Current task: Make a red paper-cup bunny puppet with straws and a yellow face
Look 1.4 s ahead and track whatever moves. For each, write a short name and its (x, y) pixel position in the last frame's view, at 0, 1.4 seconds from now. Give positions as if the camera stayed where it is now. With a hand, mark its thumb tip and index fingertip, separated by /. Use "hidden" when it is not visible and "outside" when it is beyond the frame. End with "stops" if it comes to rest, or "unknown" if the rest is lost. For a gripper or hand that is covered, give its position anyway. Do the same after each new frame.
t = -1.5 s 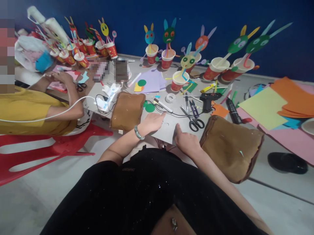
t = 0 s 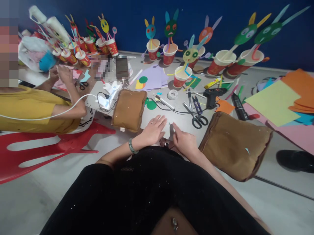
left hand: (164, 132)/(168, 121) (153, 148)/(158, 146)
right hand: (175, 134)/(173, 124) (168, 136)/(166, 131)

